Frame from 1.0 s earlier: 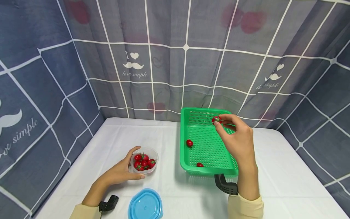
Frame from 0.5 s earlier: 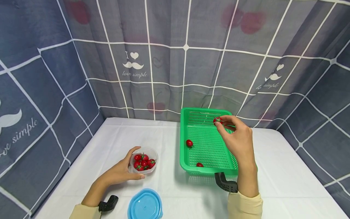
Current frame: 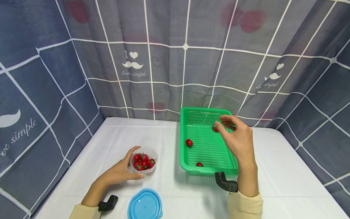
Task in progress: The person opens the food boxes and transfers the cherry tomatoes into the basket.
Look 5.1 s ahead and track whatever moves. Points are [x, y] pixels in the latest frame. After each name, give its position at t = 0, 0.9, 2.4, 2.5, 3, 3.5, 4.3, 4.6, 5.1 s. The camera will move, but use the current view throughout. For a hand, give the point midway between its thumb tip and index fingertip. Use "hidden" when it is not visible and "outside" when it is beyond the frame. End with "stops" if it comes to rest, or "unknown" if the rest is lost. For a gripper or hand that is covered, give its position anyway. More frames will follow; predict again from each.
red cherry tomato: [215, 128] [193, 150] stops
right hand: [218, 121] [199, 125] [155, 147] [152, 150] [143, 161] [142, 166] [137, 170] stops

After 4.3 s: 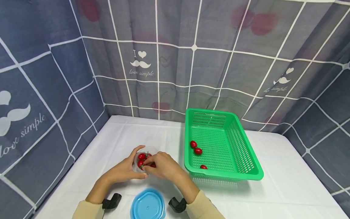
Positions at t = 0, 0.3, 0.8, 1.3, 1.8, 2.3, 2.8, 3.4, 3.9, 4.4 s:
small red cherry tomato: [144, 167] [144, 166] [144, 166] [144, 165] [145, 162] [148, 158] [160, 149] [175, 141] [189, 135] [200, 131]
right hand: [141, 169] [141, 169] [140, 170] [142, 172] [142, 166] [145, 160] [157, 153] [172, 145] [186, 138] [198, 134]

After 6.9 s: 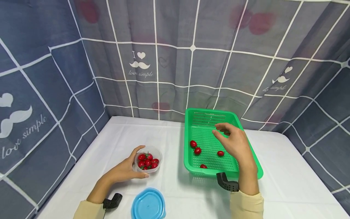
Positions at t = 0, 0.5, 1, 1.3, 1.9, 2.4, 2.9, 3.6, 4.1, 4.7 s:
right hand: [214, 129] [202, 131] [183, 136] [177, 138] [163, 145] [155, 152] [150, 156] [142, 161] [140, 163] [138, 163]

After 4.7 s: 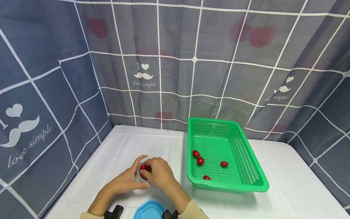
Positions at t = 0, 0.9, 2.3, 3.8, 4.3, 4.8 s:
red cherry tomato: [144, 167] [145, 166] [162, 147] [211, 131] [218, 133] [221, 134]
right hand: [140, 173] [141, 169] [159, 150] [208, 132] [217, 132] [220, 133]

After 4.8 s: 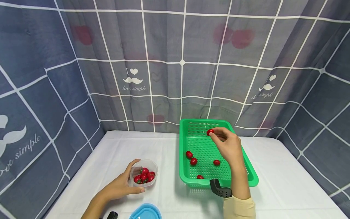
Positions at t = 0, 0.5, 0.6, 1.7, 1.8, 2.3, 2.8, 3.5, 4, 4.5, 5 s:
red cherry tomato: [211, 133] [206, 165] stops
right hand: [210, 133] [211, 133] [211, 133] [189, 136] [186, 136] [173, 142] [162, 148] [147, 163] [141, 173] [141, 177] [141, 180]

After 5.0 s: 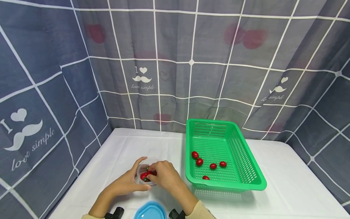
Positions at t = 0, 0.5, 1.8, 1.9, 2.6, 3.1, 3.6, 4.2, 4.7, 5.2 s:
red cherry tomato with stem: [150, 174] [150, 174] [150, 170] [150, 168] [155, 158] [160, 154] [171, 147] [192, 138] [208, 133] [220, 132]
right hand: [147, 177] [147, 177] [147, 172] [147, 171] [152, 160] [158, 156] [169, 150] [191, 141] [208, 135] [220, 133]

